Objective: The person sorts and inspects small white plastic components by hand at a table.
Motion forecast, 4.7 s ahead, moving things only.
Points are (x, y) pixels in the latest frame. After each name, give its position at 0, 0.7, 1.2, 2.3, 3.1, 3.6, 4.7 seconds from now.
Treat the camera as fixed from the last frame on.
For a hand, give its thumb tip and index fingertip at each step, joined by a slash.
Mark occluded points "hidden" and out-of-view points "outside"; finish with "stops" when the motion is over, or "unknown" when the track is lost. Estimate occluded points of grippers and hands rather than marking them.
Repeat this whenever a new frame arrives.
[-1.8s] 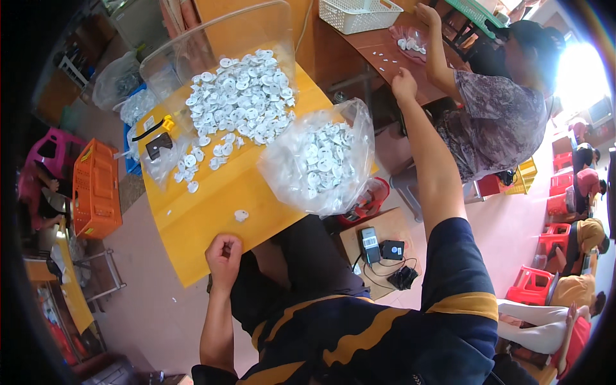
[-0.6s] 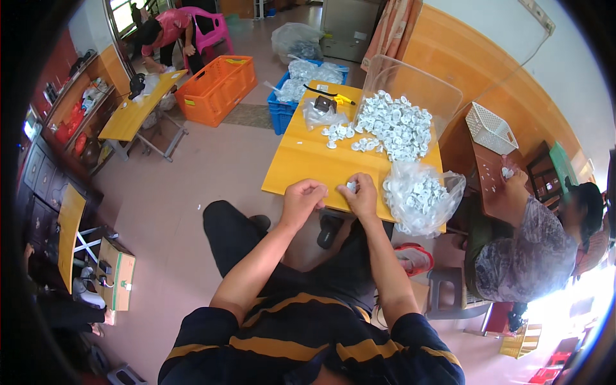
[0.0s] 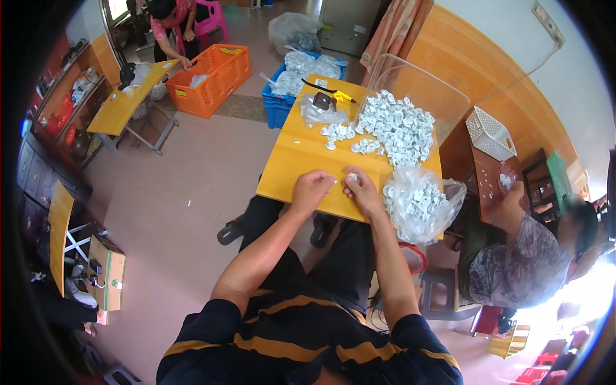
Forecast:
left hand: (332, 178)/(334, 181) (346, 178)/(345, 176) (344, 177)/(343, 176) (343, 177)/(349, 166) (347, 177)/(350, 170) (352, 179)/(351, 170) (354, 178)/(348, 178)
right hand: (347, 178)/(345, 172) (354, 180)/(349, 179) (353, 184)/(346, 175) (352, 180)/(348, 172) (353, 179)/(350, 173) stops

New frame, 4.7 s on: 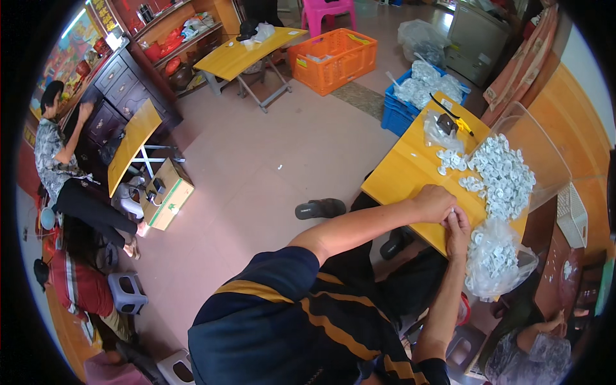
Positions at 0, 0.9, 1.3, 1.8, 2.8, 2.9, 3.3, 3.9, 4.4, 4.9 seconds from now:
white round plastic component: (451, 212) (450, 208) (453, 214) (499, 235) hidden hidden hidden hidden hidden hidden
handful of white plastic components: (449, 161) (449, 161) (449, 161) (449, 161) (449, 161) (449, 161) (454, 161) (445, 168) (436, 158) (430, 161)
left hand: (451, 210)/(446, 208) (434, 180)/(440, 158) (440, 178)/(449, 156) (440, 176)/(446, 152) (439, 176)/(443, 152) (439, 176)/(443, 152) (446, 174)/(453, 155) (446, 177)/(449, 162) (443, 161)/(441, 148) (426, 144)/(437, 152)
right hand: (452, 213)/(450, 205) (457, 213)/(454, 203) (459, 220)/(454, 208) (498, 238)/(501, 227) (501, 252)/(505, 244) (498, 249)/(501, 240) (434, 228)/(434, 221) (441, 222)/(438, 218) (440, 193)/(441, 187) (452, 187)/(453, 181)

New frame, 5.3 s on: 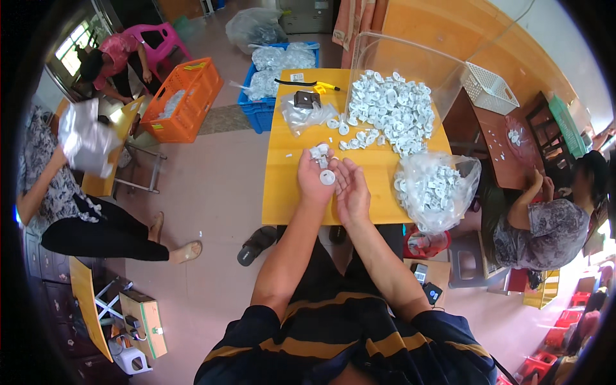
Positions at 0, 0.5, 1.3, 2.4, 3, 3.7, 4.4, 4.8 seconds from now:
handful of white plastic components: (322, 162) (334, 166) (341, 170) (393, 197) hidden hidden hidden hidden
handful of white plastic components: (361, 140) (361, 140) (361, 140) (361, 140) (361, 140) (361, 140) (353, 147) (348, 146)
left hand: (303, 150)/(322, 145) (313, 153)/(333, 147) (320, 153)/(342, 149) (349, 168)/(342, 153) (362, 156)/(354, 132) (339, 146)/(340, 128) (349, 159)/(347, 148) (346, 155)/(344, 149)
right hand: (361, 166)/(344, 160) (377, 173)/(353, 163) (385, 177)/(358, 165) (399, 180)/(390, 175) (430, 167)/(433, 154) (378, 145)/(371, 129) (364, 151)/(361, 130) (356, 146)/(357, 138)

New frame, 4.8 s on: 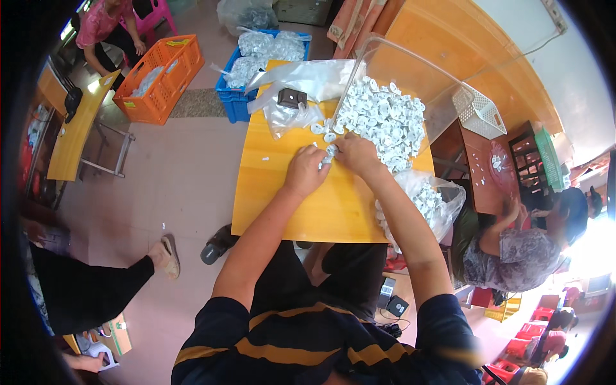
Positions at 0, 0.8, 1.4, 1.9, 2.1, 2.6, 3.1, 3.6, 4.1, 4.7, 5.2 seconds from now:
handful of white plastic components: (329, 154) (334, 160) (342, 182) (355, 185) (358, 184) (382, 191) (414, 198) (425, 196) hidden hidden hidden
left hand: (327, 165)/(325, 158) (320, 166)/(319, 158) (345, 170)/(343, 160) (325, 160)/(326, 147) (324, 162)/(323, 149) (380, 191)/(386, 175) (408, 183)/(410, 171) (425, 201)/(432, 188) (384, 211)/(389, 185) (374, 153)/(384, 139) (394, 178)/(395, 177)
right hand: (338, 155)/(339, 146) (343, 159)/(344, 151) (351, 167)/(338, 162) (369, 178)/(356, 162) (373, 181)/(360, 160) (397, 188)/(387, 163) (428, 199)/(417, 171) (428, 193)/(431, 181) (414, 204)/(422, 188) (410, 205)/(413, 193) (370, 221)/(366, 212)

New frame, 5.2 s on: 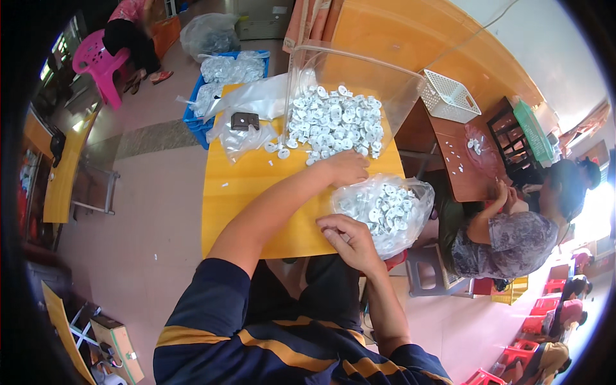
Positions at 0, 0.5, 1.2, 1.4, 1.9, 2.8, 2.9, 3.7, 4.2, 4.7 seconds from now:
handful of white plastic components: (342, 160) (301, 188) (292, 196) (297, 199) (309, 205) stops
left hand: (359, 182)/(361, 181) (296, 196)/(303, 181) (257, 199)/(260, 185) (259, 199)/(261, 185) (253, 199)/(260, 185) (253, 199)/(262, 187) (268, 202)/(280, 189) (255, 194)/(266, 178) (253, 195)/(263, 180) (280, 176)/(295, 159)
right hand: (328, 232)/(323, 223) (298, 231)/(299, 212) (297, 209)/(302, 191) (310, 212)/(315, 190) (330, 214)/(335, 184) (338, 200)/(325, 187) stops

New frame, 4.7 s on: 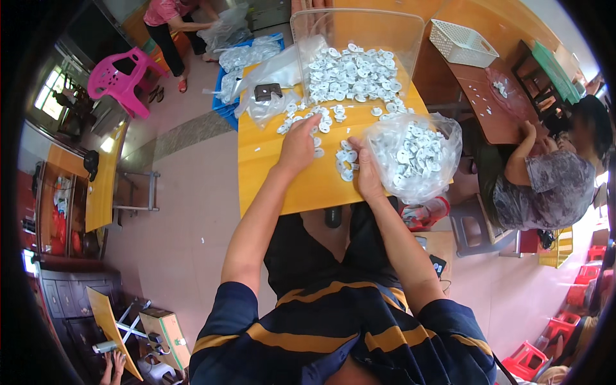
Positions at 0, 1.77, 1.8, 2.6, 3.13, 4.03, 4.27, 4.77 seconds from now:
handful of white plastic components: (343, 159) (339, 159) (336, 160) (336, 165) (409, 138) hidden hidden hidden
left hand: (307, 134)/(319, 115) (326, 155)/(329, 141) (329, 158)/(330, 142) (327, 175)/(322, 164) (322, 177)/(315, 166) (431, 129)/(426, 133) (413, 131)/(406, 134) (417, 146)/(415, 139)
right hand: (365, 148)/(351, 140) (337, 164)/(343, 142) (335, 166)/(341, 142) (336, 166)/(336, 153) (399, 129)/(396, 121) (418, 132)/(416, 122) (413, 140)/(412, 128) (425, 123)/(416, 122)

